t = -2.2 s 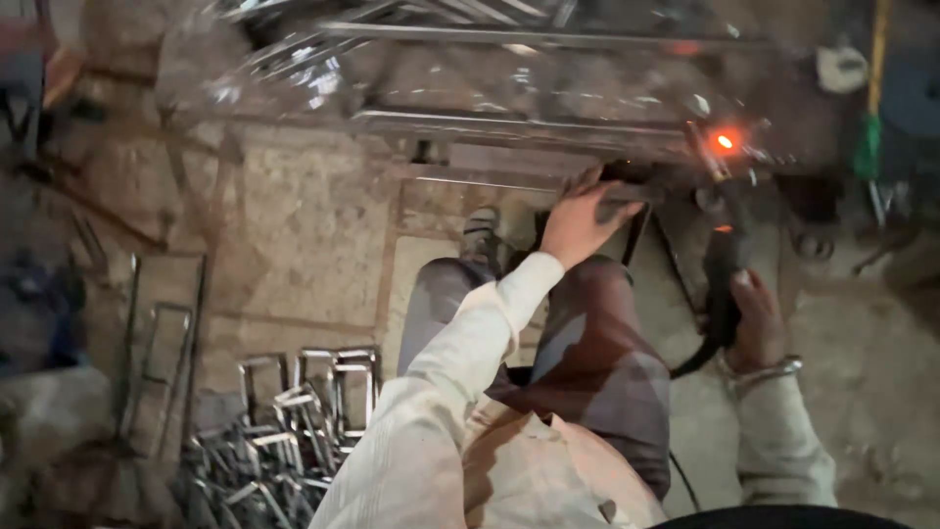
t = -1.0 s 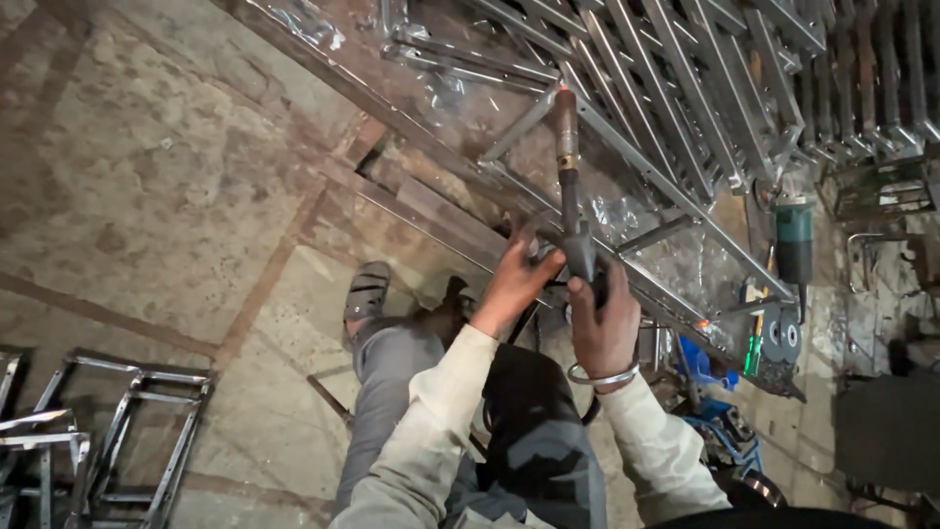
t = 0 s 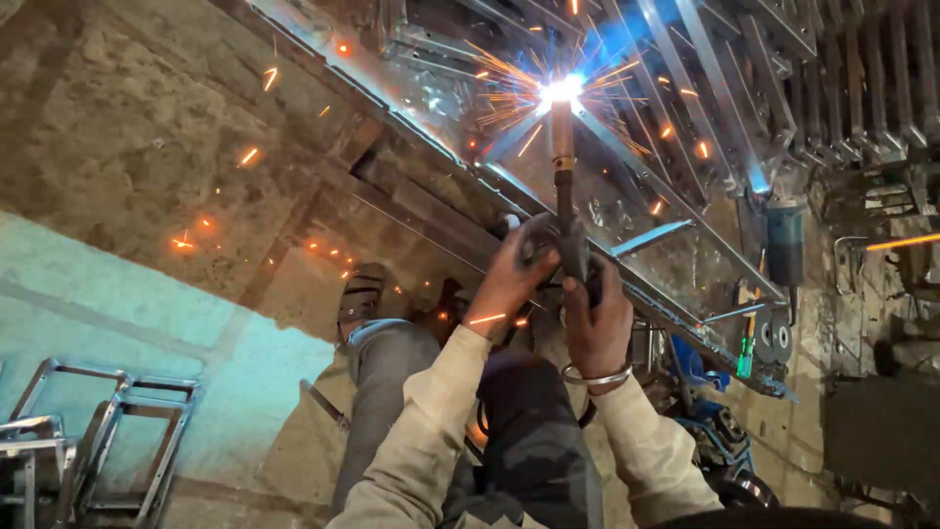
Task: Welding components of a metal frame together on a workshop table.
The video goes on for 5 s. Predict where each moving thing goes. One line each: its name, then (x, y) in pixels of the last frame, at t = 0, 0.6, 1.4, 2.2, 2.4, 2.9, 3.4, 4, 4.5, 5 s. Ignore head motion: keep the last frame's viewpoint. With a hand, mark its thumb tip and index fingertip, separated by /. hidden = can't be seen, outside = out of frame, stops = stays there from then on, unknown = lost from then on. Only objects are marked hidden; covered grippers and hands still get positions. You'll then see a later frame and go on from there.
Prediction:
black welding torch with copper nozzle: (570, 229) (571, 231) (562, 230) (560, 247) (557, 253) (565, 255) (566, 257) (570, 257) (565, 258) (561, 265)
left hand: (557, 255)/(543, 216) (561, 254)/(548, 217) (554, 254)/(540, 214) (549, 263)/(548, 217) (543, 263)/(539, 224) (552, 261)/(562, 219) (551, 260)/(586, 217) (554, 260)/(585, 220) (545, 260)/(586, 219) (542, 265)/(581, 227)
right hand: (568, 278)/(585, 254) (568, 278)/(588, 255) (564, 276)/(580, 251) (570, 300)/(581, 278) (563, 301)/(578, 276) (568, 301)/(583, 279) (570, 301)/(586, 278) (574, 301)/(589, 280) (571, 299)/(583, 279) (567, 304)/(580, 284)

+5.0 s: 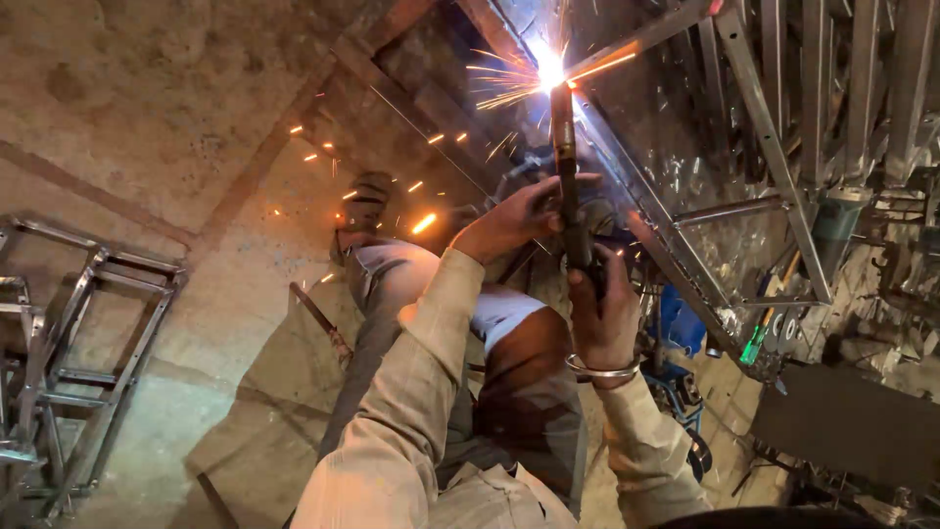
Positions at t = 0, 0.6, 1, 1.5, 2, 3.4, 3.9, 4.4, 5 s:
black welding torch with copper nozzle: (573, 223) (604, 241) (632, 295) (656, 385) (664, 431) (508, 283) (426, 240) (445, 277) (435, 283)
long yellow tool with green handle: (768, 306) (768, 306) (768, 306) (768, 306) (768, 306) (768, 306) (674, 223) (689, 263) (729, 369)
left hand: (558, 224)/(595, 181) (549, 219)/(557, 161) (444, 164)/(423, 144) (453, 196)/(449, 174) (504, 205)/(488, 180) (477, 288)/(461, 273) (405, 221)/(428, 268) (425, 249)/(451, 302) (409, 250)/(443, 297)
right hand: (576, 268)/(589, 245) (606, 288)/(602, 267) (624, 322)/(611, 324) (672, 416)/(619, 378) (677, 460)/(632, 428) (560, 341)/(567, 307) (614, 238)/(617, 255) unknown

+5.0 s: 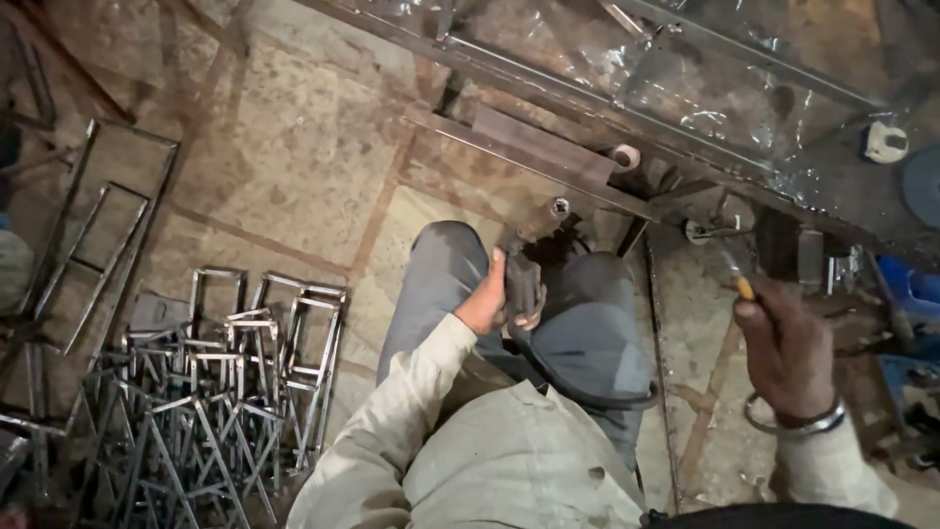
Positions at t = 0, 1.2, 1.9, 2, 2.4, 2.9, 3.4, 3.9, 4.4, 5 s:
black welding torch with copper nozzle: (521, 273) (516, 272) (514, 278) (518, 280) (524, 284) (512, 276) (519, 281) (495, 274) (491, 264) (516, 280)
long yellow tool with green handle: (764, 316) (778, 246) (790, 309) (797, 312) (811, 302) (685, 272) (780, 262) (875, 194) (695, 193) (800, 272)
left hand: (493, 248)/(533, 286) (492, 256)/(532, 291) (483, 265)/(525, 286) (485, 267)/(526, 281) (493, 273)/(529, 285) (478, 264)/(525, 295) (483, 270)/(530, 293) (468, 261)/(515, 283) (461, 255)/(512, 283) (484, 262)/(528, 291)
right hand: (747, 303)/(749, 283) (673, 228)/(645, 196) (691, 290)/(675, 243) (703, 297)/(682, 242) (729, 292)/(685, 243) (636, 232)/(636, 206) (694, 255)/(663, 226) (838, 176)/(849, 159) (703, 168)/(704, 176) (705, 266)/(695, 230)

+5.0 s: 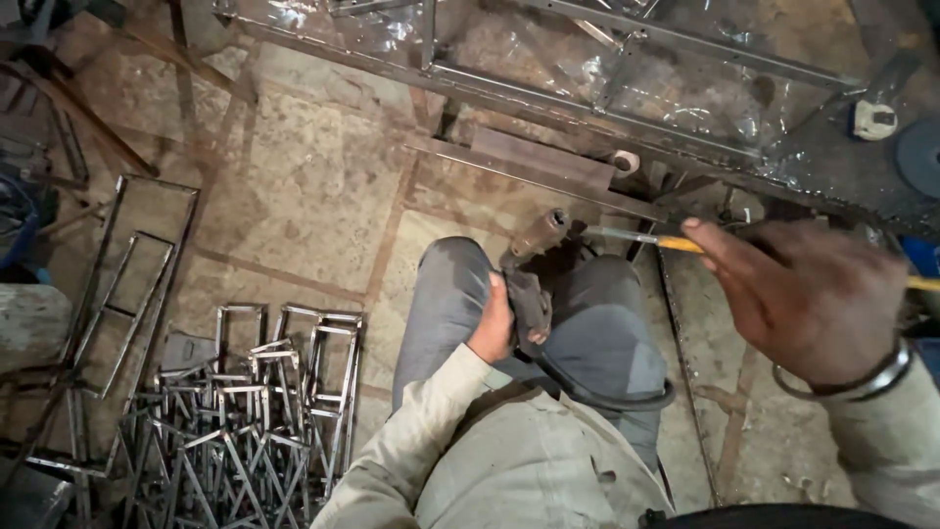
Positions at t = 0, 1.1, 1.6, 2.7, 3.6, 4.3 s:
black welding torch with copper nozzle: (523, 288) (511, 275) (529, 294) (541, 273) (529, 274) (535, 255)
long yellow tool with green handle: (801, 263) (677, 267) (778, 256) (794, 257) (829, 242) (648, 200)
left hand: (491, 273)/(536, 298) (484, 264)/(532, 295) (492, 276)/(541, 308) (516, 257)/(554, 294) (498, 253)/(543, 283) (558, 265)/(537, 246)
right hand: (706, 263)/(693, 228) (602, 252)/(595, 232) (684, 271)/(682, 232) (686, 235)/(682, 227) (815, 198)/(800, 204) (610, 223)/(609, 214)

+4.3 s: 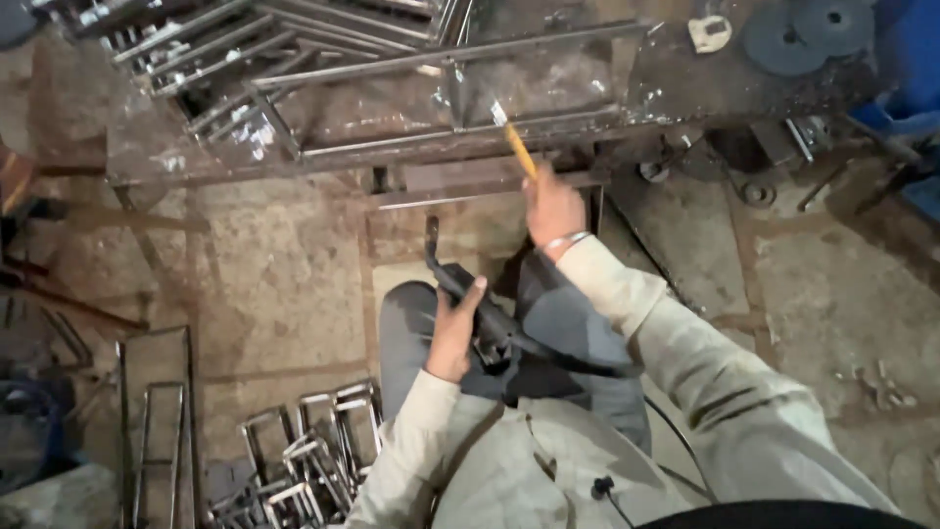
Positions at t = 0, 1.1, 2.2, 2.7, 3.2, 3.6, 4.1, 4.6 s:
black welding torch with copper nozzle: (460, 287) (471, 284) (679, 158) (674, 160) (677, 182) (686, 172) (710, 211) (752, 278)
long yellow tool with green handle: (542, 188) (741, 46) stops
left hand: (480, 288)/(464, 276) (491, 287)/(479, 282) (420, 307)/(416, 294) (400, 319)/(397, 305) (392, 329)/(392, 318) (393, 319)/(392, 310) (425, 303)/(428, 292) (552, 220)/(523, 210)
right hand: (523, 223)/(519, 215) (632, 230)/(635, 223) (669, 174)/(681, 186) (668, 167)/(679, 170) (673, 195)/(686, 192) (672, 202)/(681, 198) (706, 232)/(707, 231) (759, 290)/(738, 297)

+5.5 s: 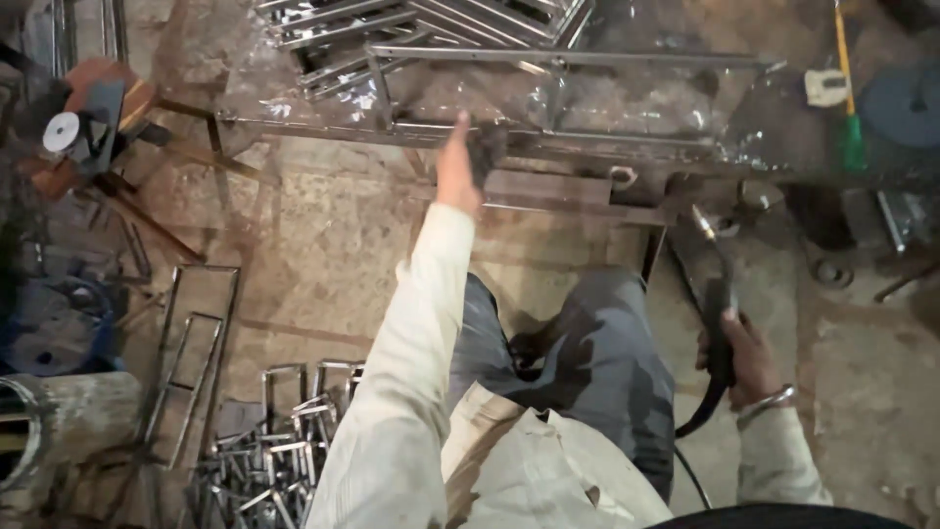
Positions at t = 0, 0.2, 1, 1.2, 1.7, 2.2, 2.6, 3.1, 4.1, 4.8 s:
black welding torch with copper nozzle: (718, 298) (710, 305) (698, 311) (677, 292) (683, 248) (682, 251) (669, 290) (691, 320) (659, 286) (660, 263)
rectangular steel frame with crossbar: (555, 97) (555, 97) (572, 110) (596, 151) (599, 188) (614, 185) (649, 175) (697, 4) (579, 169) (560, 205)
left hand: (463, 115)/(480, 115) (445, 23)/(460, 33) (420, 110)/(459, 148) (461, 167)/(496, 211) (480, 237)/(515, 268) (518, 241)/(539, 276) (587, 229)/(581, 271) outside (401, 119)/(429, 158) (401, 186)/(430, 216)
right hand: (727, 310)/(713, 313) (717, 318)/(705, 319) (703, 332)/(692, 335) (681, 314)/(675, 310) (678, 267)/(691, 270) (680, 270)/(688, 268) (671, 311)/(668, 317) (689, 339)/(682, 344) (660, 304)/(668, 301) (656, 280)/(659, 294)

